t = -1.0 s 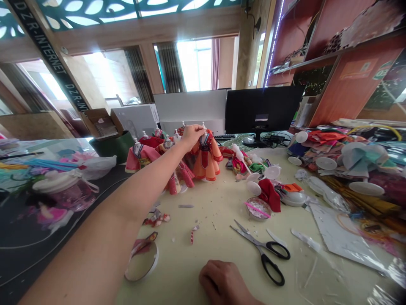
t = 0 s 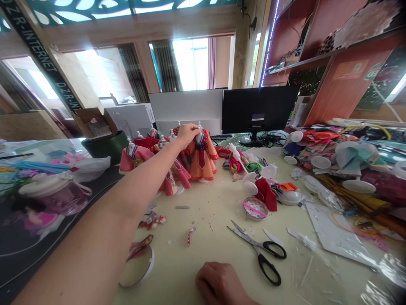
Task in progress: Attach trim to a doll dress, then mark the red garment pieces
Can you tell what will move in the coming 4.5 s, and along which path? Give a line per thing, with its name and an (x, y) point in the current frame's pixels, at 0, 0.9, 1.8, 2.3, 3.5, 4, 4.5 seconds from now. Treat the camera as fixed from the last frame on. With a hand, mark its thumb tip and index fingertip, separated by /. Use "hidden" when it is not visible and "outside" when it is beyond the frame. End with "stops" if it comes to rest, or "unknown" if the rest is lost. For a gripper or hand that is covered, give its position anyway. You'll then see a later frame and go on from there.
left hand: (203, 130)/(201, 132) (200, 132)/(199, 134) (205, 131)/(203, 132) (204, 130)/(202, 131) (195, 138)/(191, 138) (199, 153)/(194, 143) (209, 215)/(224, 202)
right hand: (200, 279)/(201, 290) (201, 280)/(200, 289) (201, 279)/(201, 288) (201, 280)/(200, 289) (201, 279)/(200, 288) (201, 280)/(199, 289) (203, 272)/(204, 281)

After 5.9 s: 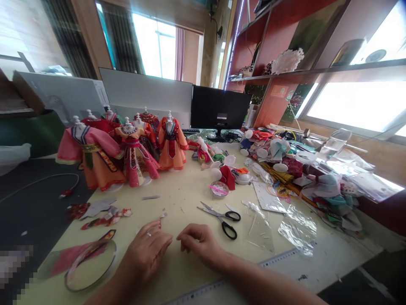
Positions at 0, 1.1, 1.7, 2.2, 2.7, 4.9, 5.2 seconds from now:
red satin garment piece: (227, 177) (227, 177) (227, 177) (227, 177) hidden (210, 195) (207, 199)
left hand: (166, 239)/(174, 239) (163, 232)/(163, 220) (160, 232)/(163, 227) (160, 234)/(168, 228) (160, 234)/(167, 232) (164, 221)/(166, 224) (134, 205)/(137, 214)
right hand: (182, 238)/(178, 244) (190, 223)/(185, 228) (199, 214)/(195, 218) (235, 175)/(236, 174) unknown

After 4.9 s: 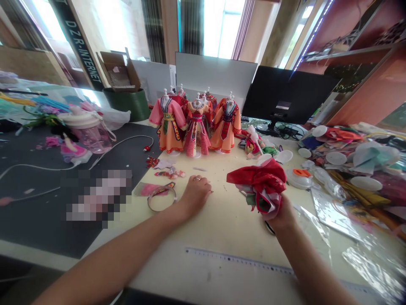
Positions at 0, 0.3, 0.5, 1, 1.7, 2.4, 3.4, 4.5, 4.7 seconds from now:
red satin garment piece: (261, 180) (258, 183) (247, 186) (228, 188) (218, 184) (217, 187) (252, 197) (245, 189) (245, 189)
green garment piece with pink trim: (251, 200) (249, 202) (239, 207) (214, 204) (200, 208) (200, 208) (194, 189) (226, 202) (227, 200)
left hand: (210, 189)/(211, 193) (192, 168)/(192, 176) (208, 183)/(208, 178) (197, 171)/(204, 175) (177, 159)/(182, 162) (181, 161)/(185, 161) (183, 163)/(183, 169) (209, 190)/(204, 187) (223, 210)/(217, 206)
right hand: (269, 184)/(262, 187) (265, 186)/(258, 188) (254, 189)/(246, 191) (255, 184)/(252, 185) (267, 185)/(268, 176) (266, 182)/(260, 178) (256, 185)/(255, 186) (244, 194)/(243, 197) (234, 203)/(232, 206)

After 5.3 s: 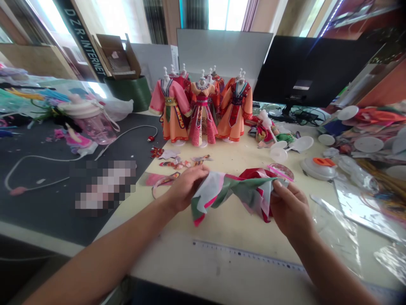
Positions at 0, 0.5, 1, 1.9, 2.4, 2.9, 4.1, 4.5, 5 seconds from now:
green garment piece with pink trim: (232, 192) (239, 202) (224, 206) (216, 211) (217, 208) (213, 191) (219, 203) (212, 201) (225, 198)
left hand: (209, 173)/(206, 179) (231, 194)/(233, 185) (225, 190)/(224, 193) (233, 192)/(225, 194) (230, 187)/(223, 189) (214, 170)/(211, 173) (227, 187)/(225, 189) (215, 174)/(213, 176) (228, 187)/(225, 178)
right hand: (274, 181)/(272, 191) (265, 187)/(259, 193) (257, 182)/(249, 180) (236, 210)/(233, 203) (240, 208)/(240, 211) (249, 202)/(246, 198) (228, 212)/(223, 215) (234, 216)/(230, 219) (263, 190)/(264, 183)

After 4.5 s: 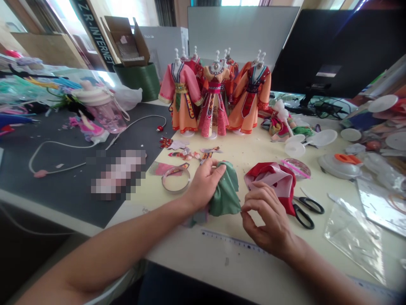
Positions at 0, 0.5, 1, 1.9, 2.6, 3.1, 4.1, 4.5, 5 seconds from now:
green garment piece with pink trim: (223, 193) (238, 191) (260, 211) (234, 188) (219, 204) (236, 210) (237, 201) (237, 200) (236, 193)
left hand: (227, 166)/(224, 168) (242, 179)/(238, 170) (239, 200)/(248, 180) (222, 166)/(228, 170) (213, 176)/(213, 183) (230, 173)/(235, 176) (239, 198)/(239, 191) (249, 197)/(244, 194) (238, 179)/(235, 182)
right hand: (246, 210)/(243, 212) (280, 184)/(282, 178) (269, 189)/(271, 191) (250, 208)/(254, 186) (261, 209)/(255, 193) (268, 203)/(267, 208) (254, 207)/(243, 200) (254, 208)/(248, 209) (260, 207)/(252, 206)

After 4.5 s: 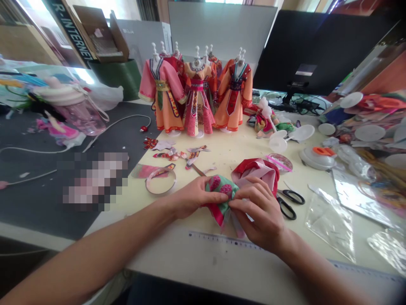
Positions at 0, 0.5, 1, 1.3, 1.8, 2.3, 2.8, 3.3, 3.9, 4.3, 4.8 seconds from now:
green garment piece with pink trim: (221, 198) (220, 191) (225, 197) (220, 194) (216, 192) (219, 194) (214, 212) (232, 201) (230, 199) stops
left hand: (232, 195)/(228, 192) (222, 177)/(219, 181) (225, 178)/(222, 181) (228, 181)/(224, 184) (222, 173)/(217, 186) (218, 173)/(206, 185) (210, 205)/(213, 202) (220, 180)/(225, 179) (222, 188)/(224, 173) (219, 182)/(221, 167) (215, 178)/(218, 163)
right hand: (238, 205)/(232, 207) (244, 203)/(235, 204) (247, 205)/(251, 189) (237, 207)/(231, 209) (234, 209)/(223, 212) (238, 220)/(226, 221) (242, 201)/(233, 174) (243, 190)/(243, 193) (231, 201)/(230, 184) (228, 209)/(227, 190) (228, 216)/(226, 200)

